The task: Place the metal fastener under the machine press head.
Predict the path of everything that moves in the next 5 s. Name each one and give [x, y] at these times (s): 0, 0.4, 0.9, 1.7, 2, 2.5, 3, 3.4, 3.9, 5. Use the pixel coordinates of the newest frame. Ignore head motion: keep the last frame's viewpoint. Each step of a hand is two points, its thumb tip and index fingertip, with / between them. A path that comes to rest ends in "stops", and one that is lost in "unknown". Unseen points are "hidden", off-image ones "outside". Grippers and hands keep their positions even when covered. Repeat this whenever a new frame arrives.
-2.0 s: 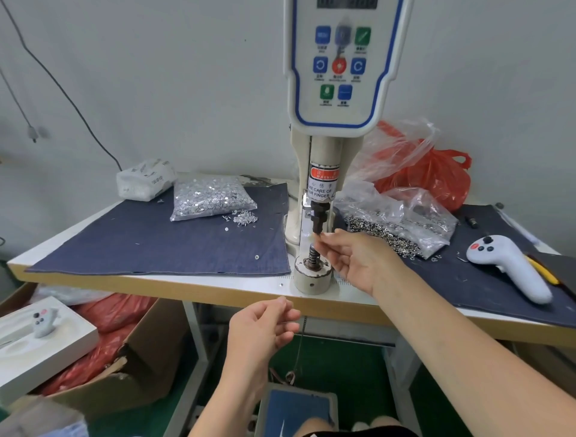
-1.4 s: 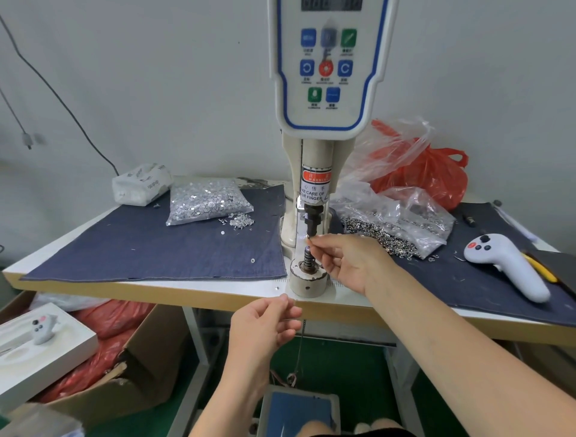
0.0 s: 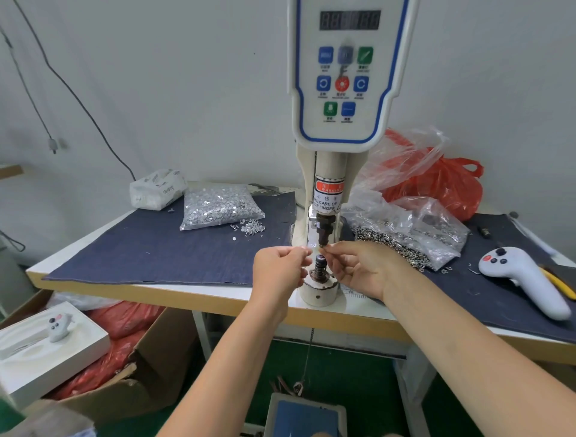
left hand: [307, 250]/[314, 256] [311, 249]/[318, 255] [316, 245]/[326, 252] [323, 251]/[326, 255] [316, 244]/[314, 246] [314, 249]/[315, 256] [315, 248]/[318, 255] [319, 248]/[326, 255] [320, 251]/[329, 252] [318, 248]/[326, 250]
right hand: [320, 253]/[321, 251] [322, 251]/[324, 250] [327, 251]/[325, 249] [319, 257]/[322, 255] [332, 248]/[328, 245] [322, 243]/[319, 253] [323, 243]/[323, 250] [359, 252]/[357, 255] [361, 265]/[355, 265] [364, 266]/[357, 265]

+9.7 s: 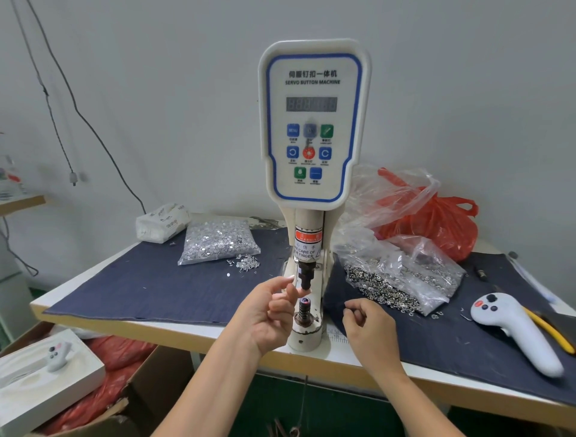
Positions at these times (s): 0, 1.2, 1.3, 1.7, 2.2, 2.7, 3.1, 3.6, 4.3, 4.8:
small silver metal fastener: hidden hidden hidden hidden hidden hidden hidden [379, 295] [311, 308] [304, 313]
left hand: [298, 281]/[310, 291] [302, 282]/[309, 289] [305, 284]/[310, 289] [302, 287]/[307, 292] [301, 286]/[307, 292] [286, 289]/[292, 296] [264, 308]/[269, 313] [262, 316]/[266, 312] [310, 313]/[313, 304] [302, 318]/[306, 312]
right hand: [347, 309]/[343, 306] [347, 310]/[341, 307] [346, 309]/[341, 306] [346, 309]/[341, 307] [346, 310]/[341, 307] [348, 308]/[344, 305] [410, 296]/[400, 301] [380, 296]/[379, 298] [307, 314]/[309, 325] [299, 317]/[297, 324]

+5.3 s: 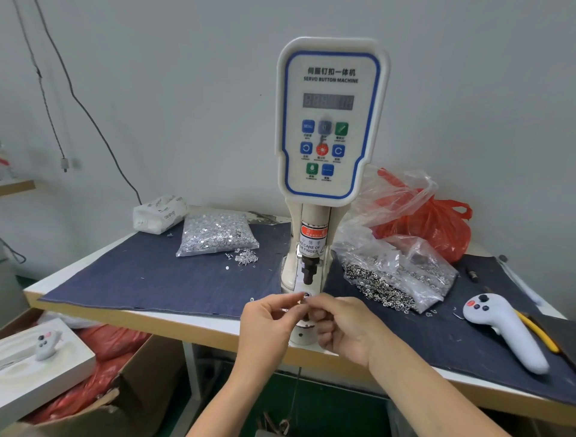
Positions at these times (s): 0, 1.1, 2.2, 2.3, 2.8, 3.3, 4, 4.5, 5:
small silver metal fastener: [305, 299] [305, 288] [305, 286] stops
left hand: [309, 304]/[309, 291] [300, 282]/[309, 290] [301, 287]/[309, 292] [303, 287]/[311, 289] [301, 285]/[308, 290] [304, 288]/[311, 292] [304, 284]/[313, 288] [305, 286]/[312, 289] [300, 282]/[309, 289]
right hand: [300, 304]/[310, 308] [306, 292]/[316, 292] [347, 303]/[341, 307] stops

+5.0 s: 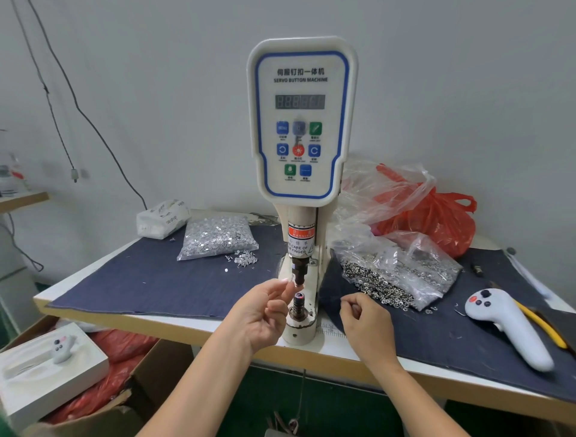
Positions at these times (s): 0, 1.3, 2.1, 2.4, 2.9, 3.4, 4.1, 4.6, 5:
small silver metal fastener: [295, 284] [300, 281] [299, 284] [297, 282] [293, 282] [277, 304] [268, 319] [278, 317] [284, 297]
left hand: [292, 282]/[302, 290] [294, 277]/[305, 285] [294, 276]/[307, 287] [288, 281]/[295, 284] [293, 282]/[293, 288] [275, 302]/[277, 308] [267, 316]/[270, 321] [277, 313]/[281, 318] [286, 293]/[287, 302]
right hand: [344, 303]/[337, 306] [344, 303]/[338, 307] [343, 303]/[338, 306] [343, 303]/[338, 306] [343, 303]/[337, 305] [294, 285]/[292, 281] [299, 283]/[293, 282] [292, 285]/[294, 282] [303, 281]/[296, 279]

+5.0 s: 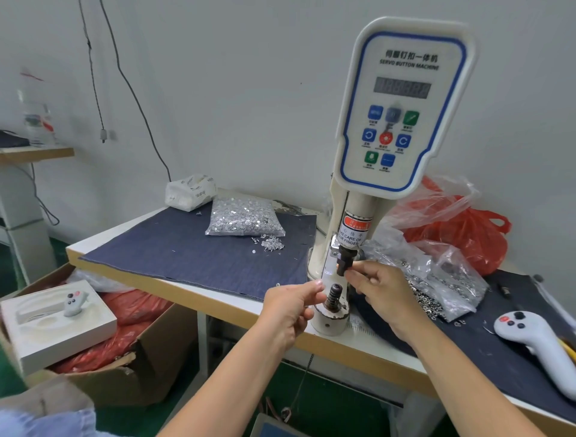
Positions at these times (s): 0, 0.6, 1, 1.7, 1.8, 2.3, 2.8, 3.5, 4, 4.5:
small silver metal fastener: [321, 287] [333, 280] [335, 279] [337, 278] [336, 277] [334, 272] [335, 271] [336, 273] stops
left hand: [325, 283]/[324, 291] [335, 279]/[335, 285] [335, 280]/[336, 285] [336, 281]/[337, 281] [334, 279]/[338, 280] [328, 272]/[329, 270] [335, 274]/[345, 277] [329, 268]/[337, 278] [325, 268]/[341, 279] [323, 265]/[341, 280]

